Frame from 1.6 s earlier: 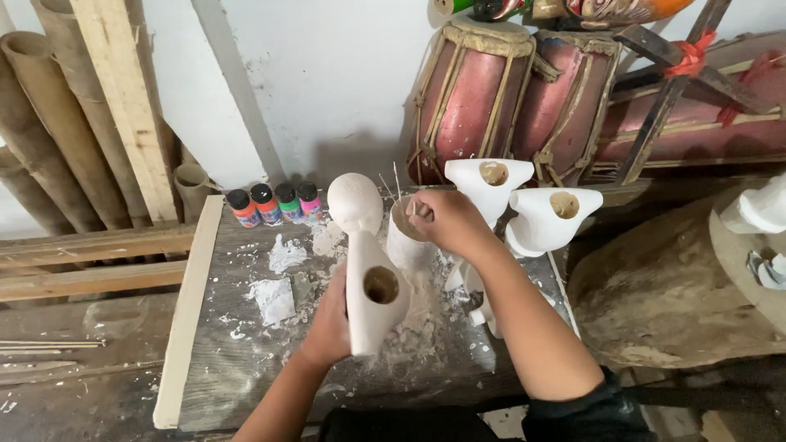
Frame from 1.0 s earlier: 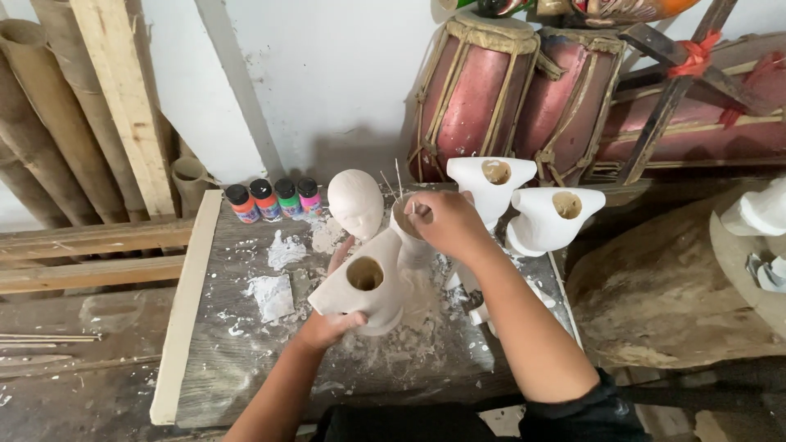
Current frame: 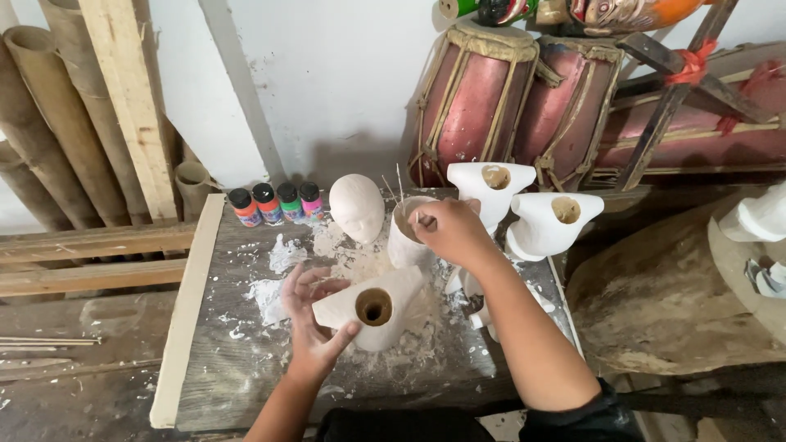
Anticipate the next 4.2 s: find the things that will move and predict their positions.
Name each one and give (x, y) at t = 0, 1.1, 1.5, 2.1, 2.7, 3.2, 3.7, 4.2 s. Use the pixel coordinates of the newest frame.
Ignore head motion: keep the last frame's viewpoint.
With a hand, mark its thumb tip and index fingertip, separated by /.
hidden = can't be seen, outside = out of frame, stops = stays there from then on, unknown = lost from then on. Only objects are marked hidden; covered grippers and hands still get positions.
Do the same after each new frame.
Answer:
white paint cup: (411, 233) (411, 233) (411, 233) (411, 233) (411, 233) (411, 233) (420, 248) (421, 247)
thin white paintbrush: (420, 220) (458, 213) (428, 220) (414, 195) (417, 177) (432, 209) (452, 237) (453, 250)
left hand: (355, 325)/(301, 264) (411, 333)/(368, 278) (408, 331)/(369, 278) (411, 334)/(368, 280) (378, 228)/(371, 213) (412, 262)/(403, 176) (411, 277)/(425, 223) (407, 272)/(424, 226)
right hand: (415, 229)/(408, 228) (483, 205)/(488, 197) (426, 227)/(419, 234) (413, 230)/(416, 235) (390, 204)/(410, 167) (421, 221)/(431, 224) (437, 232)/(433, 234) (445, 253)/(439, 256)

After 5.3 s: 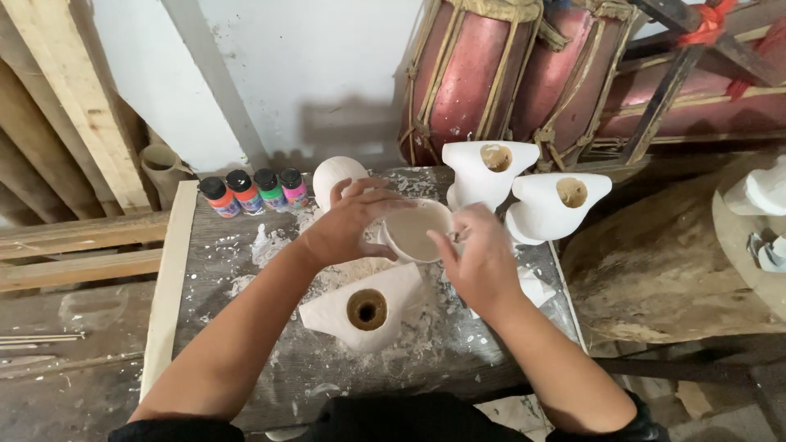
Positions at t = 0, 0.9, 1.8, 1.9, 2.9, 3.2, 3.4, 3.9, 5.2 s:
white puppet torso: (366, 313) (366, 313) (366, 313) (366, 313) (391, 300) (382, 287) (377, 293) (396, 304) (366, 317)
white paint cup: (414, 230) (397, 228) (404, 227) stops
thin white paintbrush: (454, 235) (411, 180) (396, 180) (400, 187) (444, 240) (446, 215) (457, 205) (423, 215) (463, 213)
left hand: (401, 262)/(411, 206) (407, 263)/(404, 201) (388, 243)/(375, 166) (363, 222)/(352, 154) (394, 341)/(374, 264) (388, 334)/(363, 258) (389, 343)/(362, 262) (412, 344)/(388, 268) (394, 356)/(353, 288)
right hand: (427, 237)/(454, 231) (404, 227)/(405, 221) (401, 214)/(406, 215) (412, 221)/(413, 221) (424, 235)/(413, 232) (467, 204)/(466, 198) (479, 194)/(483, 186) (411, 225)/(408, 222) (498, 209)/(499, 209)

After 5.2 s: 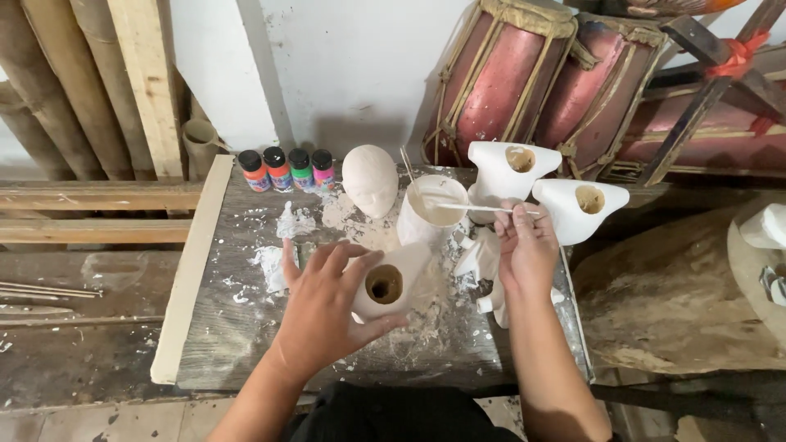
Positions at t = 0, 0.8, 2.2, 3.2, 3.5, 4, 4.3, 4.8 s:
white puppet torso: (387, 286) (387, 295) (391, 300) (390, 302) (389, 302) (391, 299) (383, 283) (384, 282)
thin white paintbrush: (484, 209) (484, 252) (474, 254) (456, 255) (455, 258) (460, 260) (462, 256) (469, 252)
left hand: (409, 326)/(378, 259) (405, 331)/(382, 268) (408, 334)/(387, 272) (409, 340)/(386, 275) (407, 339)/(384, 273) (409, 338)/(389, 273) (397, 321)/(385, 255) (397, 328)/(384, 255)
right hand: (518, 209)/(519, 208) (529, 244)/(536, 243) (511, 238)/(516, 241) (495, 232)/(494, 240) (490, 234)/(489, 243) (488, 234)/(489, 248) (496, 232)/(502, 245) (494, 228)/(500, 243)

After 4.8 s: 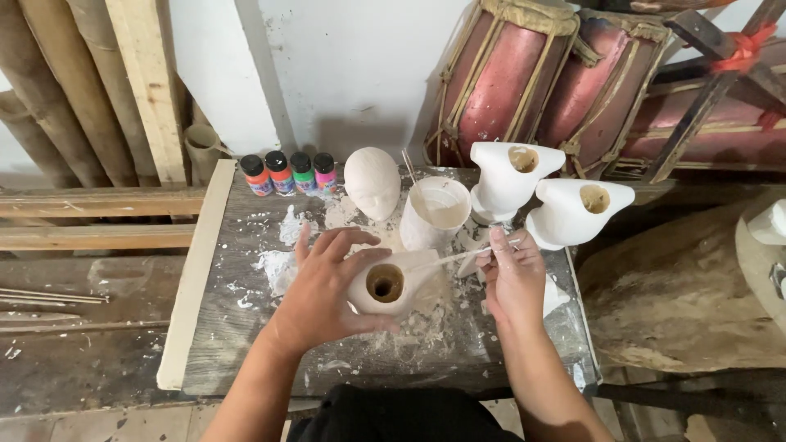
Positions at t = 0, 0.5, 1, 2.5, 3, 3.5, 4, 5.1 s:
white puppet torso: (388, 285) (406, 295) (390, 283) (408, 281) stops
thin white paintbrush: (473, 253) (485, 255) (466, 256) (479, 258) (474, 257) (503, 263) (477, 281) (498, 264)
left hand: (401, 331)/(387, 257) (410, 340)/(384, 273) (395, 335)/(375, 259) (403, 317)/(391, 256) (420, 316)/(388, 254) stops
right hand: (498, 229)/(504, 244) (523, 235)/(518, 245) (492, 241)/(479, 248) (516, 239)/(515, 246) (509, 235)/(508, 244) (546, 275)/(552, 263) (499, 292)/(502, 286) (517, 273)/(523, 266)

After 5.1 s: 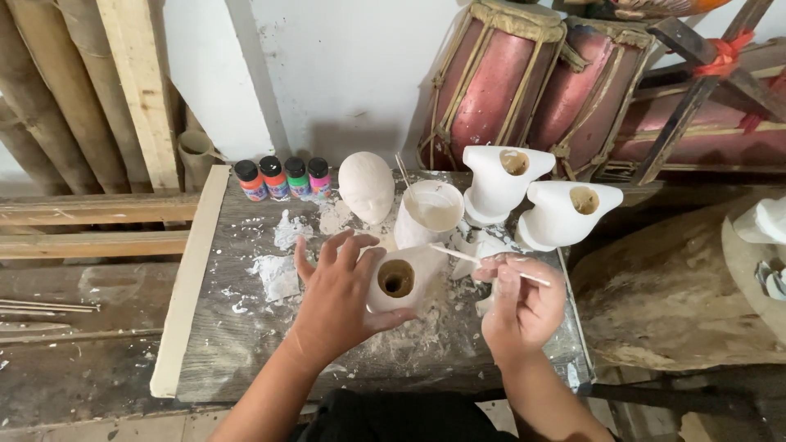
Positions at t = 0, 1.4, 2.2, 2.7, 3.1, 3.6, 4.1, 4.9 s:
right hand: (508, 273)/(513, 265) (492, 272)/(493, 264) (510, 268)/(510, 258) (517, 262)/(519, 255) (519, 263)/(521, 256) (507, 269)/(508, 259) (498, 265)/(498, 256) (514, 263)/(514, 255)

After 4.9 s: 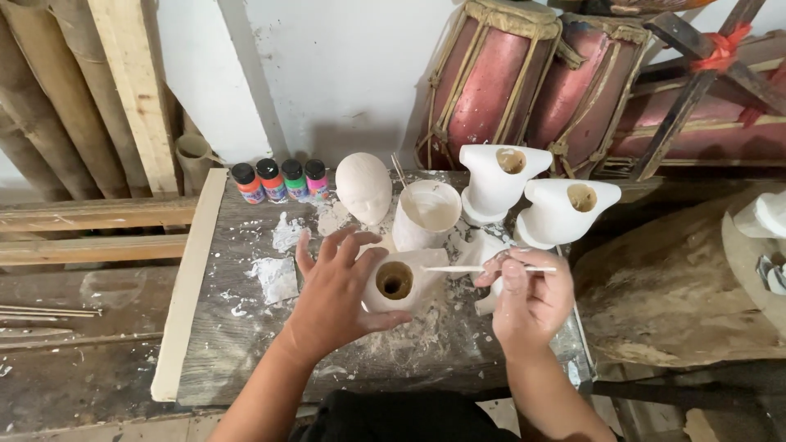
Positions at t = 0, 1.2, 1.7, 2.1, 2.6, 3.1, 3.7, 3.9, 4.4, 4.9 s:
thin white paintbrush: (488, 269) (484, 273) (500, 268) (497, 268) (506, 265) (490, 271) (495, 266) (484, 270) (491, 273) (506, 267)
right hand: (510, 262)/(511, 255) (506, 269)/(508, 262) (525, 260)/(528, 254) (521, 263)/(522, 256) (534, 260)/(534, 251) (518, 269)/(520, 259) (522, 262)/(522, 252) (514, 270)/(514, 258) (514, 267)/(515, 258) (534, 260)/(536, 251)

